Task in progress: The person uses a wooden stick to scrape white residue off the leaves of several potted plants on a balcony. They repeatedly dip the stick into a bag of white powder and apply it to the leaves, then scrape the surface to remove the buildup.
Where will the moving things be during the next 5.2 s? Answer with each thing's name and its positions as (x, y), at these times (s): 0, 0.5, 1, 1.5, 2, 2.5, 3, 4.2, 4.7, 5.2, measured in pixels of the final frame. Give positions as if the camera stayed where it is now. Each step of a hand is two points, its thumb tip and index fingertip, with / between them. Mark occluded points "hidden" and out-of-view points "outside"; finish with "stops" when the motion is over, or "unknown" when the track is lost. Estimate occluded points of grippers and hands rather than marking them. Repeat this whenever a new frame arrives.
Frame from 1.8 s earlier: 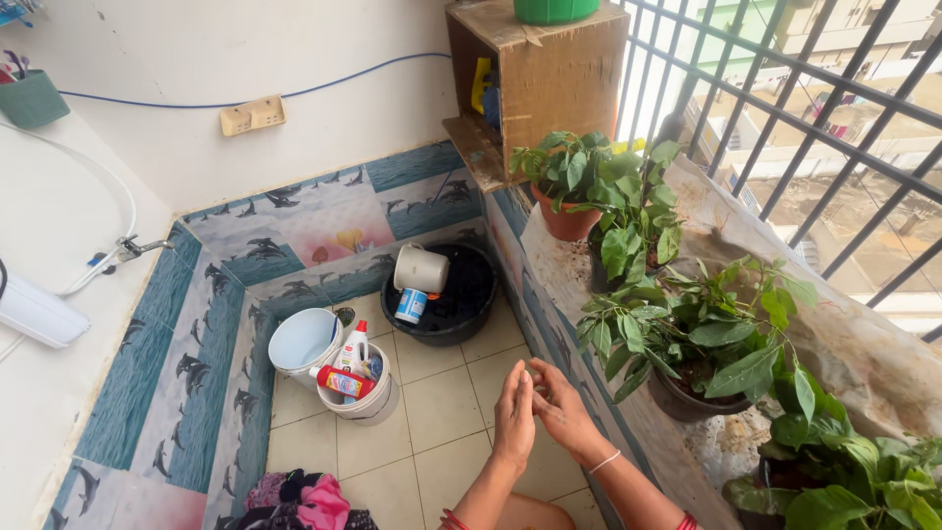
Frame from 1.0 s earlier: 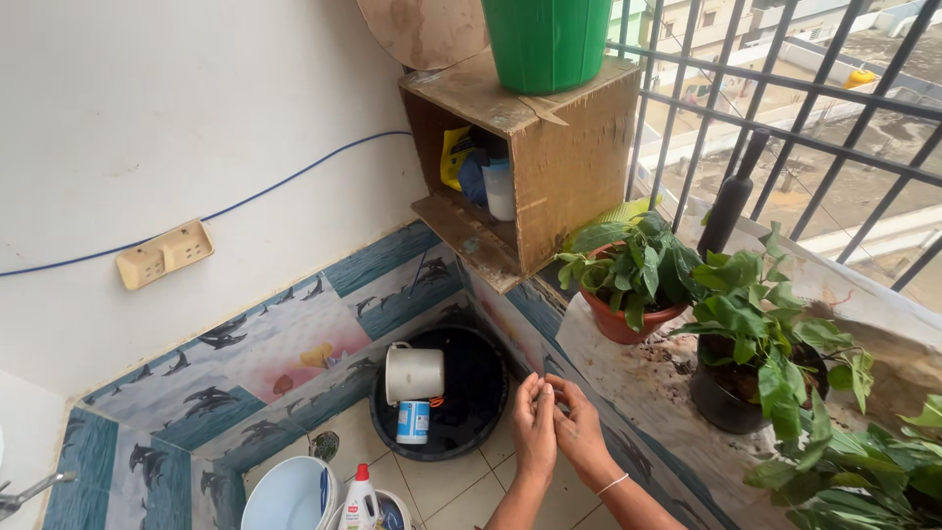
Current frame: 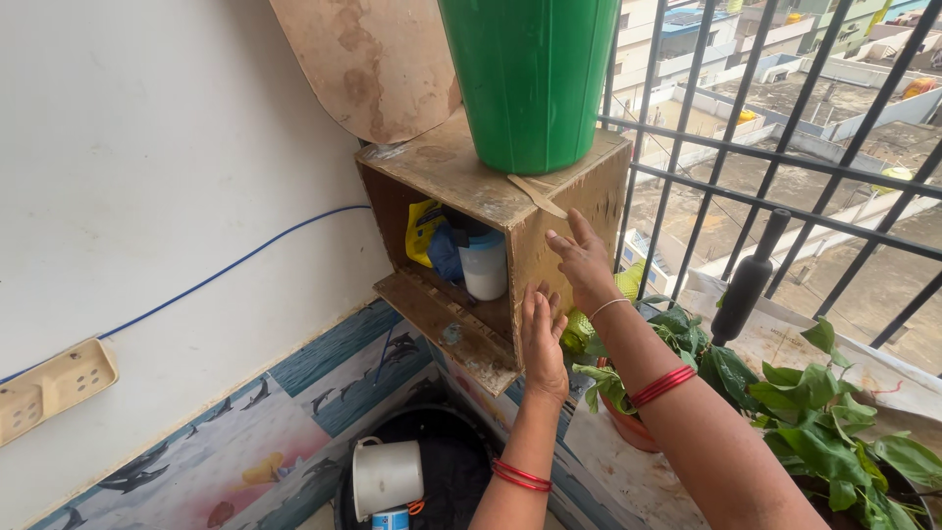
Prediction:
flat wooden stick: (539, 197) (516, 358) outside outside outside outside outside outside outside outside
left hand: (535, 298)/(534, 281) (536, 359)/(539, 335) outside/(604, 520) outside outside outside outside outside outside outside
right hand: (551, 233)/(574, 211) (571, 368)/(570, 357) outside outside outside outside outside outside outside outside

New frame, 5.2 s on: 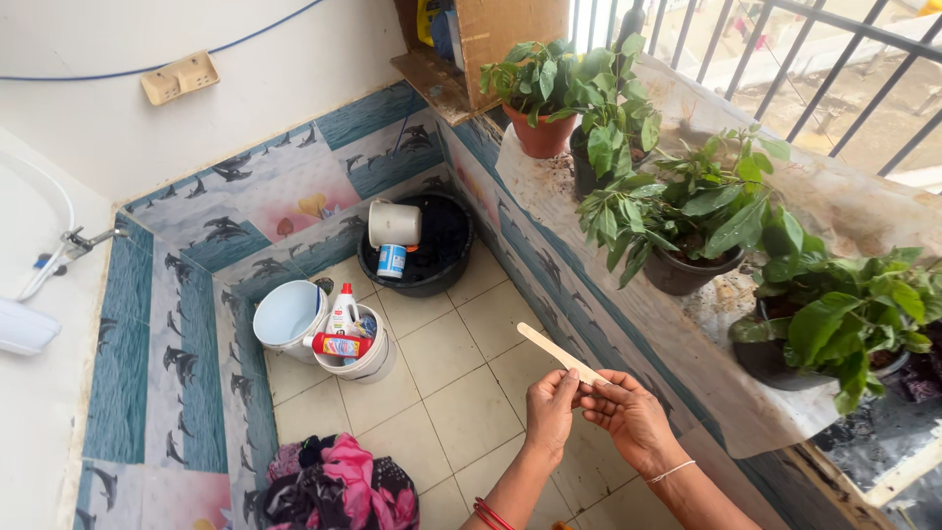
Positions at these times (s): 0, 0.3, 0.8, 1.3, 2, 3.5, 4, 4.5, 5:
flat wooden stick: (567, 359) (640, 377) (761, 403) (823, 404) (917, 414) outside outside outside outside
left hand: (573, 369)/(587, 383) (655, 394)/(671, 410) (789, 425)/(805, 443) (860, 439)/(878, 458) (930, 451)/(933, 446) outside outside outside outside
right hand: (602, 379)/(595, 375) (684, 400)/(674, 398) (804, 436)/(796, 434) (869, 448)/(862, 442) (922, 463)/(909, 448) outside outside outside outside

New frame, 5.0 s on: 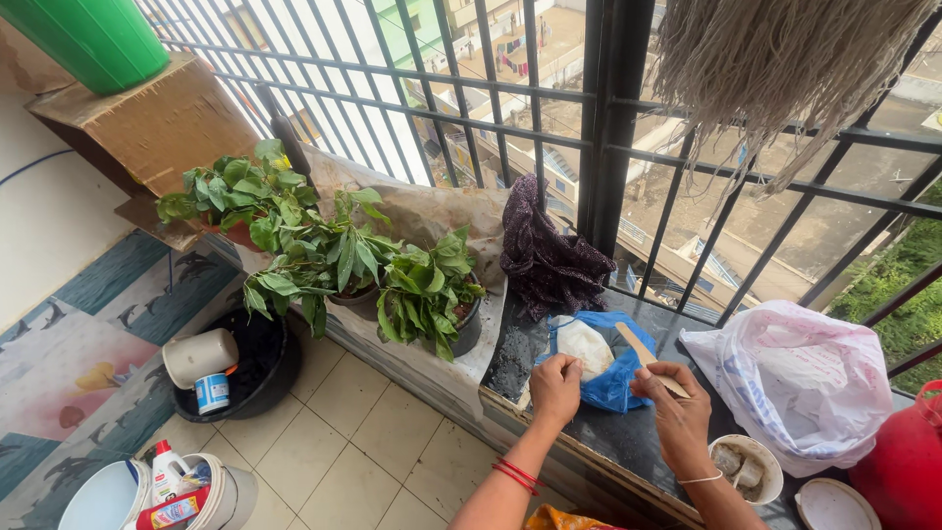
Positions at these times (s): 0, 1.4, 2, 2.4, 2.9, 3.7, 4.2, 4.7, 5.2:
flat wooden stick: (649, 361) (632, 374) (619, 383) (601, 383) (599, 396) (599, 385) (627, 396) stops
left hand: (580, 361)/(577, 365) (573, 388)/(572, 382) (570, 374)/(568, 379) stops
right hand: (644, 371)/(645, 365) (642, 372)/(635, 377) (631, 380)/(626, 386) (609, 384)/(605, 386) (595, 398)/(598, 394) (607, 386)/(606, 383) (637, 396)/(633, 392) (648, 399)/(644, 395) (645, 399)/(640, 395)

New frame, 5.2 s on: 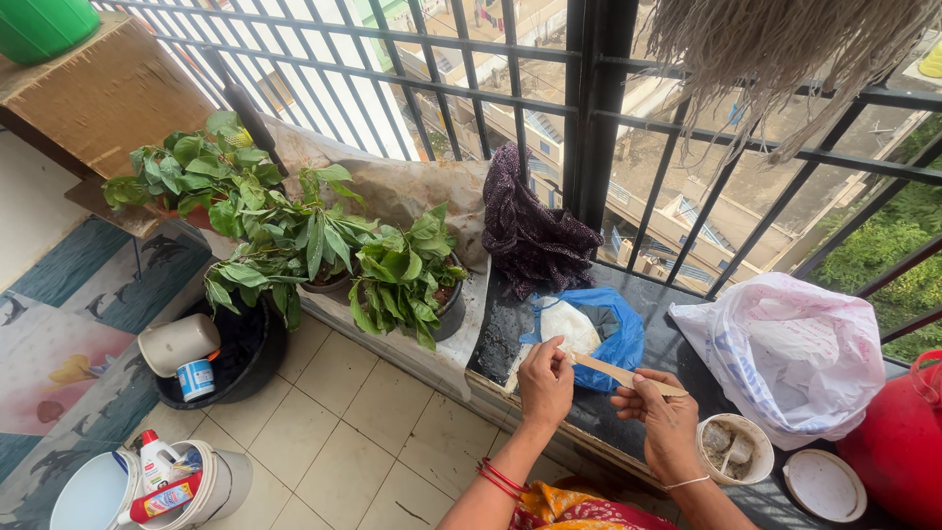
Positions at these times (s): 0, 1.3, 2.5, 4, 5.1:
flat wooden stick: (627, 377) (635, 378) (502, 266) (495, 290) (654, 350)
left hand: (564, 360)/(563, 338) (558, 358)/(555, 338) (473, 362)/(452, 339) (462, 358)/(438, 336) (558, 370)/(549, 357)
right hand: (641, 377)/(635, 373) (651, 379)/(645, 374) (512, 262)/(508, 260) (504, 285)/(500, 282) (672, 348)/(667, 343)

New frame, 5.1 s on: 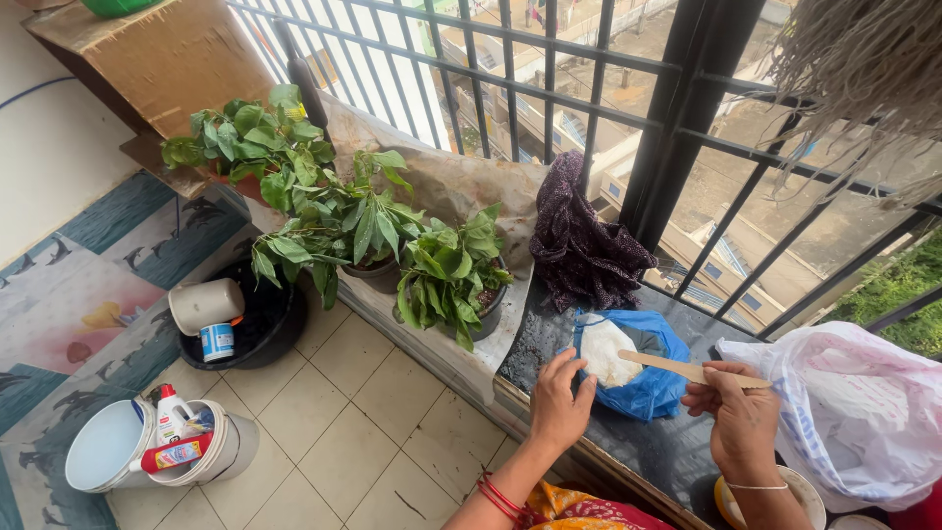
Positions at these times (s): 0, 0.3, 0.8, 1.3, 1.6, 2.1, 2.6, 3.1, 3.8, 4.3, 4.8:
flat wooden stick: (693, 371) (684, 386) (636, 385) (635, 389) (641, 396) (654, 408) (660, 413) (647, 403) (652, 408) (659, 412) (638, 396)
right hand: (713, 371)/(708, 366) (702, 383)/(694, 379) (645, 388)/(640, 386) (642, 391)/(635, 388) (651, 396)/(645, 394) (668, 413)/(663, 407) (677, 420)/(671, 415) (659, 408)/(651, 404) (667, 411)/(659, 407) (675, 417)/(667, 411) (644, 392)/(638, 388)

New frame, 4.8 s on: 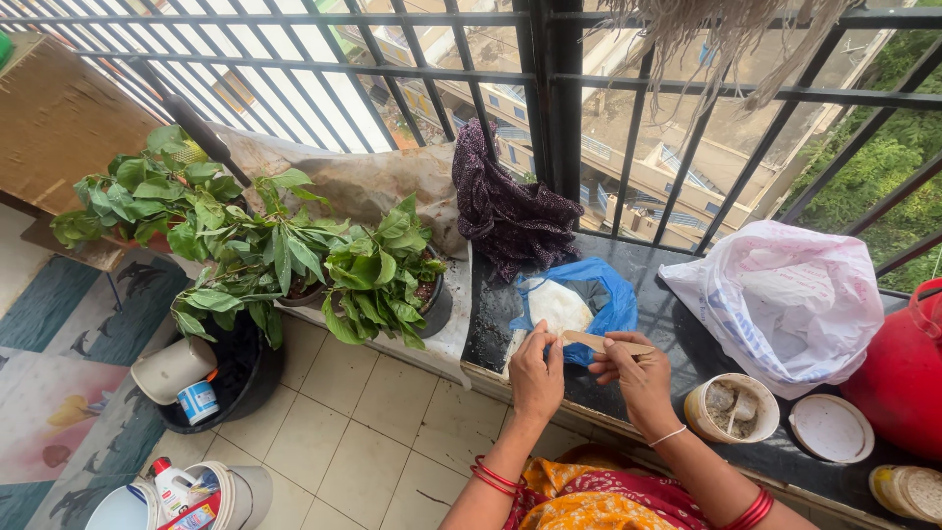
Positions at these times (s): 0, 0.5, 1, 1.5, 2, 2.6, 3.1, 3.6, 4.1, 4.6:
flat wooden stick: (605, 344) (621, 352) (616, 350) (628, 352) (626, 353) (651, 348) (629, 352) (510, 397) (394, 418) (361, 405)
left hand: (558, 340)/(554, 341) (560, 339)/(556, 340) (559, 339)/(555, 340) (560, 339)/(556, 340) (560, 340)/(556, 341) (563, 340)/(559, 338) (538, 363)/(535, 358) (437, 421)/(441, 408) (335, 460)/(344, 443) (312, 451)/(322, 434)
right hand: (609, 340)/(604, 337) (631, 351)/(625, 346) (628, 350)/(622, 345) (642, 353)/(635, 348) (640, 354)/(633, 350) (668, 348)/(660, 343) (649, 348)/(639, 343) (531, 386)/(520, 384) (412, 413)/(405, 408) (375, 405)/(374, 396)

